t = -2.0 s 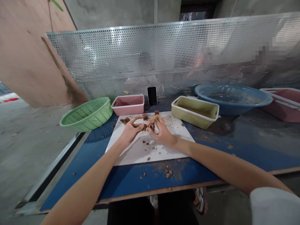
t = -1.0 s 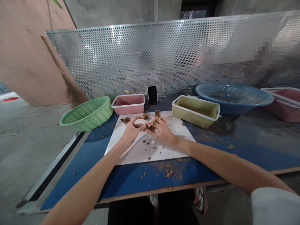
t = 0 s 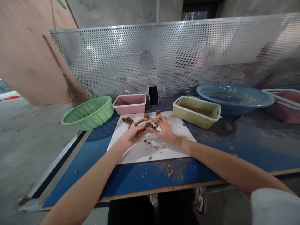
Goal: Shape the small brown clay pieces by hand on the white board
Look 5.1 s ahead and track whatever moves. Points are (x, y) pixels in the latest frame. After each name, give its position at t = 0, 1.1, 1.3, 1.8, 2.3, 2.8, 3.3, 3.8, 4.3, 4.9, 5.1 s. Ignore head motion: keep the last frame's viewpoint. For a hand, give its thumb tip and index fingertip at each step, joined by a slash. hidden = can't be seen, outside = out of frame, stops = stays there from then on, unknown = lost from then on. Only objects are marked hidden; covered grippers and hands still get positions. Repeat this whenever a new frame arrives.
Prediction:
left hand: (148, 123)/(147, 120) (149, 124)/(147, 119) (148, 124)/(145, 117) (150, 127)/(143, 116) (149, 127)/(145, 116) (149, 125)/(140, 113) (148, 124)/(147, 118) (149, 124)/(146, 118) (147, 121)/(146, 120) stops
right hand: (148, 127)/(147, 123) (148, 127)/(146, 124) (150, 126)/(147, 121) (152, 122)/(153, 126) (152, 122)/(153, 127) (148, 126)/(148, 119) (148, 127)/(147, 123) (147, 129)/(146, 124) (149, 128)/(145, 122) (148, 128)/(147, 124) (148, 129)/(146, 124)

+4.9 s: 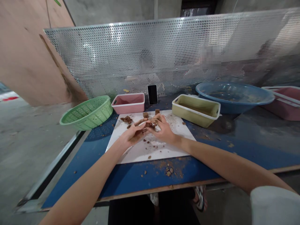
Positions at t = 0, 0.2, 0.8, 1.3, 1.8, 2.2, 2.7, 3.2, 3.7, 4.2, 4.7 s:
left hand: (147, 124)/(146, 120) (146, 123)/(146, 120) (148, 125)/(146, 121) (147, 123)/(146, 120) (147, 124)/(146, 120) (148, 123)/(146, 120) (148, 123)/(146, 121) (143, 118)/(146, 119) (133, 118)/(133, 117) (134, 120)/(134, 118) (134, 122)/(134, 119)
right hand: (147, 127)/(146, 123) (147, 128)/(145, 124) (147, 128)/(145, 125) (147, 128)/(147, 122) (147, 127)/(145, 123) (147, 126)/(145, 124) (147, 126)/(146, 124) (149, 127)/(149, 124) (155, 122)/(154, 119) (152, 129)/(151, 128) (153, 125)/(153, 122)

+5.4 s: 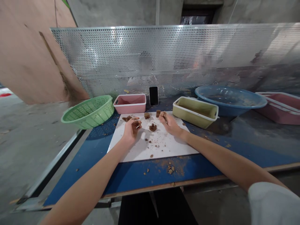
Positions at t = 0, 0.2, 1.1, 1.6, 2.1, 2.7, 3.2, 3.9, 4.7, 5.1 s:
left hand: (137, 122)/(137, 119) (138, 122)/(137, 119) (138, 122)/(138, 119) (138, 122)/(137, 119) (138, 121)/(137, 119) (138, 121)/(137, 119) (138, 121)/(137, 119) (138, 122)/(138, 119) (153, 124)/(152, 122) (151, 123)/(152, 120)
right hand: (159, 118)/(161, 121) (160, 118)/(165, 125) (157, 120)/(155, 118) (157, 119)/(156, 118) (158, 118)/(157, 120) (157, 118)/(157, 121) (155, 125)/(152, 123) (153, 130)/(153, 127) (152, 128)/(151, 124) (151, 126)/(153, 122)

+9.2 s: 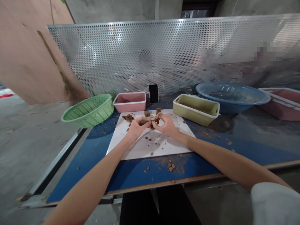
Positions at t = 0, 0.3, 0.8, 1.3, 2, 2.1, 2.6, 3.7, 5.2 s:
left hand: (153, 122)/(152, 122) (154, 123)/(151, 123) (148, 117)/(147, 118) (147, 116)/(147, 118) (150, 119)/(151, 120) (150, 118)/(152, 120) (151, 119)/(151, 121) (152, 119)/(154, 122) (151, 119)/(149, 117)
right hand: (153, 123)/(154, 123) (154, 123)/(155, 124) (152, 128)/(151, 128) (150, 126)/(150, 120) stops

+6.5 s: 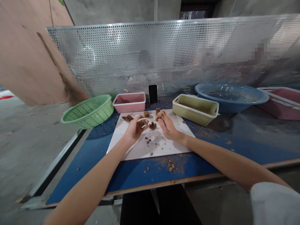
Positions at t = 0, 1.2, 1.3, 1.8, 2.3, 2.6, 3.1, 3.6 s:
tiny brown clay bit: (146, 137) (146, 137) (146, 137) (146, 137) (146, 137) (146, 137) (147, 137) (146, 126)
left hand: (143, 115)/(144, 117) (137, 116)/(137, 116) (138, 115)/(138, 115) (139, 116)/(141, 116) (143, 121)/(144, 120) (145, 135)/(145, 132) (149, 139)/(148, 138) (149, 123)/(147, 125)
right hand: (158, 119)/(155, 121) (154, 128)/(152, 125) (154, 128)/(152, 125) (154, 129)/(152, 124) (154, 128)/(153, 127) (153, 128)/(152, 128) (153, 129)/(149, 127) (153, 126)/(151, 124)

